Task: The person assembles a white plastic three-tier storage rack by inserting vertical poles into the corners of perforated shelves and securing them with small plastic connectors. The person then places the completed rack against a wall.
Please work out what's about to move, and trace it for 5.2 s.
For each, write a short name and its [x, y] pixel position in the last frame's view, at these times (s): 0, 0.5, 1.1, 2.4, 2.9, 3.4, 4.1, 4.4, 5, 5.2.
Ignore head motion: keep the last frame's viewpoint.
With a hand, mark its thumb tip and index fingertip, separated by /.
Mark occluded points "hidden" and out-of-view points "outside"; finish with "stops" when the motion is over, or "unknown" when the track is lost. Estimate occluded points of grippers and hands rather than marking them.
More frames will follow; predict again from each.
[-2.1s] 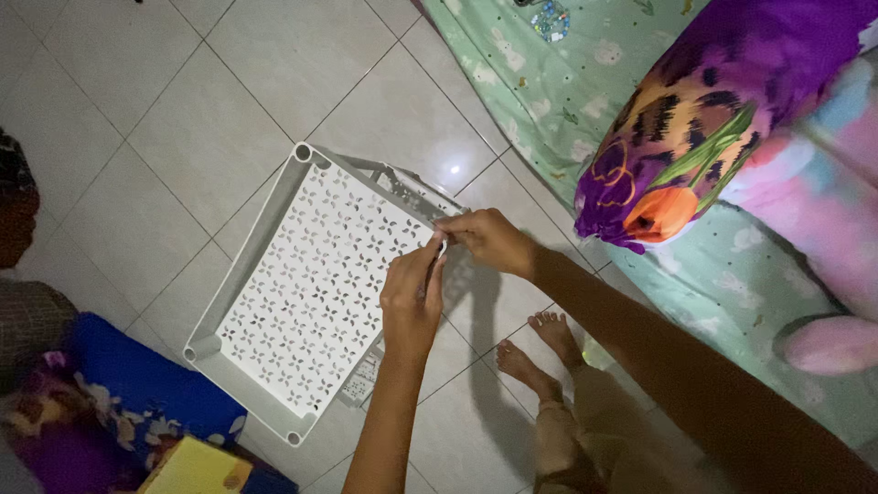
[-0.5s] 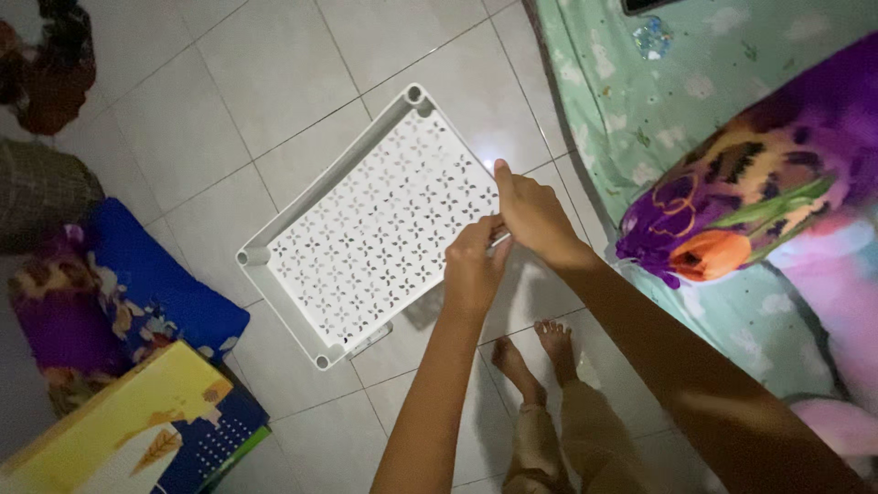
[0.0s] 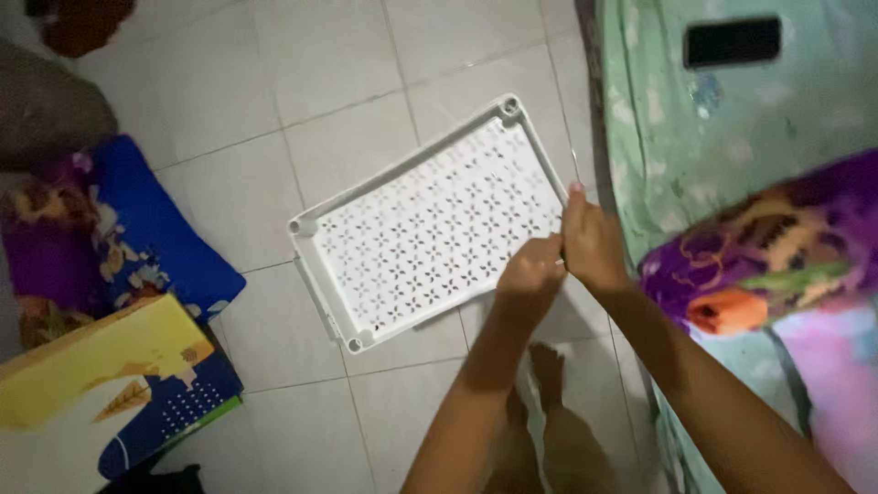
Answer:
white perforated rack shelf: [432, 224] [423, 224] [439, 222] [409, 237] [414, 235] [411, 235] [440, 216] [422, 228] [409, 231] [415, 225]
left hand: [559, 258]/[560, 247] [424, 278]/[404, 253] [409, 326]/[386, 301] [395, 316]/[382, 300] [399, 319]/[389, 303] [361, 299]/[373, 285] [378, 295]/[381, 283] [355, 287]/[338, 264] [329, 243]/[319, 208] [329, 235]/[330, 210]
right hand: [576, 188]/[565, 233] [530, 223]/[521, 190] [369, 355]/[337, 342] [371, 346]/[356, 335] [368, 347]/[350, 333] [371, 333]/[340, 310] [393, 317]/[386, 312] [361, 293]/[358, 279] [306, 221]/[287, 210] [310, 216]/[299, 211]

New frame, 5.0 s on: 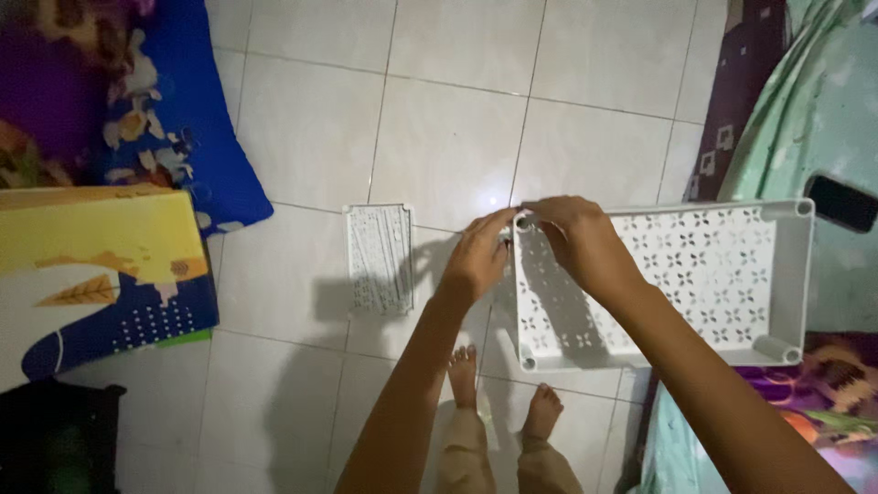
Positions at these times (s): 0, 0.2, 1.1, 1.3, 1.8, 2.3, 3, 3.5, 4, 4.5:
white perforated rack shelf: [658, 285] [657, 279] [659, 280] [659, 278] [666, 281] [661, 279] [656, 290] [653, 293] [683, 292] [668, 292]
left hand: [506, 245]/[513, 206] [500, 235]/[514, 210] [510, 244]/[507, 219] [513, 227]/[513, 196] [515, 233]/[512, 205] [665, 244]/[676, 189] [764, 212]/[761, 188] [767, 203]/[721, 205] [784, 212]/[760, 211] [776, 218]/[731, 217]
right hand: [541, 225]/[525, 205] [535, 218]/[523, 208] [530, 230]/[521, 217] [526, 226]/[518, 215] [527, 225]/[527, 205] [679, 217]/[700, 173] [778, 219]/[771, 195] [783, 211]/[731, 200] [794, 208]/[734, 202] [765, 227]/[732, 210]

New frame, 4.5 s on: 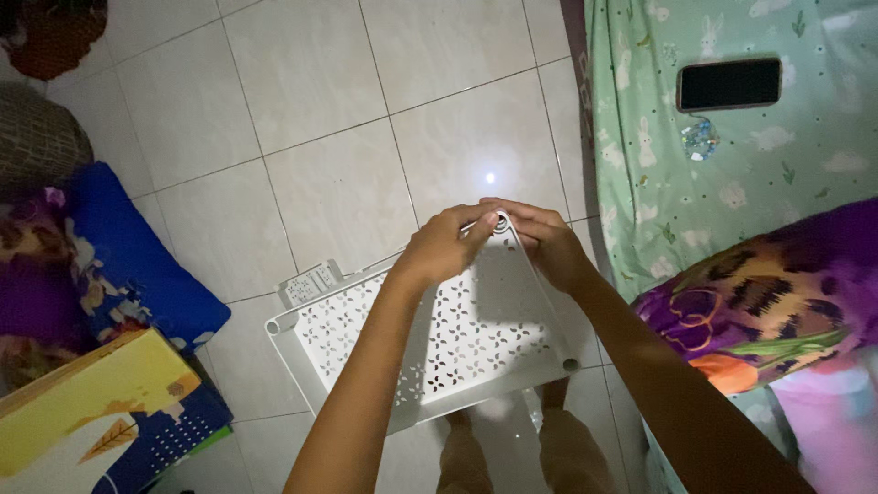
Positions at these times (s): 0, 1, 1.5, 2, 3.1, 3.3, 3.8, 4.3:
white perforated rack shelf: [423, 332] [428, 337] [424, 325] [407, 328] [415, 334] [402, 344] [428, 326] [436, 328]
left hand: [500, 216]/[490, 215] [494, 223]/[497, 210] [484, 208]/[483, 219] [470, 237]/[463, 205] [542, 318]/[525, 271] [475, 330]/[438, 288] [303, 296]/[272, 280] [299, 289]/[304, 296]
right hand: [513, 219]/[485, 209] [500, 185]/[501, 213] [510, 202]/[517, 201] [532, 201]/[526, 190] [550, 288]/[546, 294] [545, 279]/[552, 242] [480, 178]/[492, 206] [500, 166]/[516, 188]

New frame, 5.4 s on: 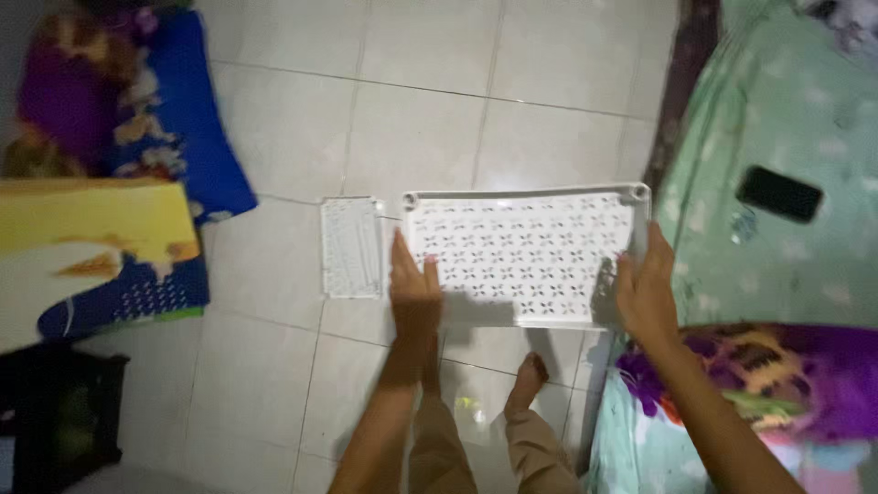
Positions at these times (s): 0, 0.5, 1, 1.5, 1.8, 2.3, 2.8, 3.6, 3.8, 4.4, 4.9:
white plastic pole: hidden hidden hidden hidden [260, 246] [260, 246] [274, 242] [189, 247] [122, 257] outside outside
white plastic pole: hidden hidden hidden [353, 241] [353, 241] [353, 241] [357, 235] [319, 238] [297, 240] [249, 249] [371, 295]
white plastic pole: hidden hidden hidden [344, 243] [344, 243] [344, 243] [352, 236] [315, 245] [289, 248] [233, 262] [347, 308]
white plastic pole: hidden hidden hidden [332, 244] [332, 244] [332, 244] [344, 236] [307, 241] [274, 241] [202, 248] [318, 285]
left hand: [429, 256]/[396, 230] [431, 258]/[397, 237] [313, 287]/[277, 261] [271, 273]/[240, 247] [303, 262]/[282, 236] [352, 260]/[333, 240] [349, 258]/[335, 241] [316, 254]/[317, 245] [295, 250]/[303, 241] [244, 243]/[267, 216] [330, 263]/[361, 232]
right hand: [623, 255]/[656, 219] [606, 267]/[652, 226] [374, 276]/[394, 228] [292, 274]/[302, 235] [319, 265]/[330, 230] [351, 260]/[363, 235] [356, 257]/[375, 231] [319, 258]/[322, 254] [298, 255]/[302, 250] [250, 265]/[262, 253] [350, 305]/[367, 265]

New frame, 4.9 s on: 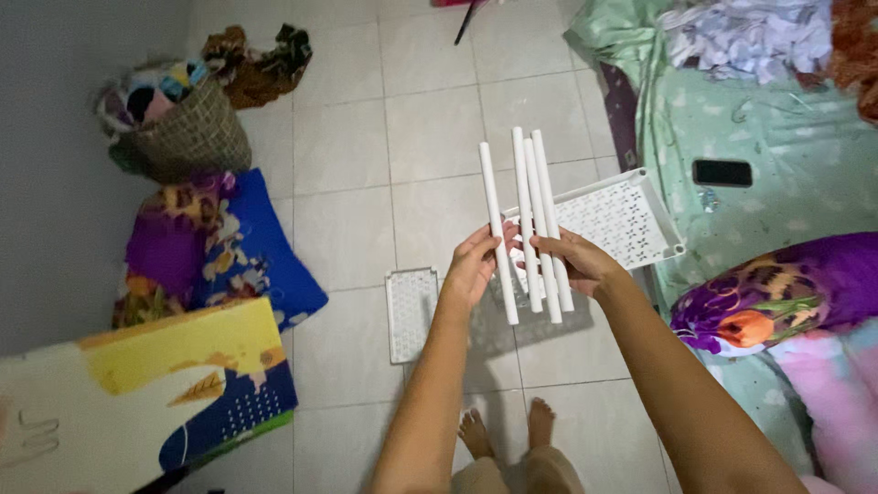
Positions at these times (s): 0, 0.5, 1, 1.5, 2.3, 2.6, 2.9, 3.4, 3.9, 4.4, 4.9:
white plastic pole: [498, 233] [645, 210] [658, 201] [636, 192] [534, 159] [525, 151] [513, 153] [510, 171] [510, 178] stops
white plastic pole: [551, 221] [649, 218] [656, 211] [624, 211] stops
white plastic pole: [542, 231] [638, 229] [646, 221] [617, 222] [620, 213] stops
white plastic pole: [527, 220] [621, 219] [629, 217] [602, 217] [608, 208] stops
left hand: [495, 240]/[503, 222] [591, 240]/[582, 225] [606, 239]/[597, 229] [601, 233]/[592, 224] [527, 203]/[509, 187] [516, 197]/[506, 185] [511, 195]/[504, 184] [510, 205]/[505, 188] [506, 210]/[504, 189] [507, 212]/[499, 196] [569, 219]/[533, 207]
right hand: [534, 239]/[524, 228] [627, 239]/[613, 233] [639, 230]/[619, 226] [617, 230]/[609, 224] [530, 241]/[534, 235] [509, 216]/[508, 210] [506, 209]/[502, 201] [511, 216]/[504, 207] [514, 220]/[505, 212] [503, 223]/[499, 209] [564, 202]/[568, 178]

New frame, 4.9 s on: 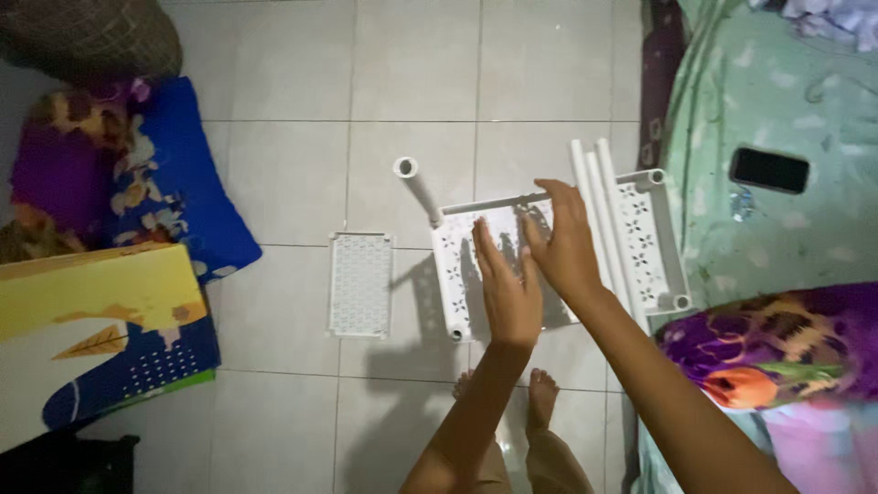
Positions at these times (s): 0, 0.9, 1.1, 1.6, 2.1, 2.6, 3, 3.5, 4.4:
white plastic pole: [623, 236] [622, 219] [643, 169] [780, 77] [767, 89] [730, 136] stops
white plastic pole: [610, 247] [610, 247] [610, 247] [610, 247] [610, 247] [610, 247] [610, 247] [610, 247] [612, 209]
left hand: [527, 249]/[478, 220] [635, 234]/[620, 211] [646, 212]/[627, 179] [742, 124]/[744, 89] [733, 131]/[744, 97] [682, 161]/[707, 135] [682, 160]/[704, 136] [649, 187]/[639, 150] [618, 238]/[600, 215]
right hand: [526, 219]/[539, 183] [620, 234]/[619, 231] [638, 215]/[636, 202] [688, 162]/[692, 143] [689, 161]/[686, 146] [664, 177]/[667, 171] [655, 174]/[660, 169] [668, 190]/[696, 182] [611, 254]/[608, 245]

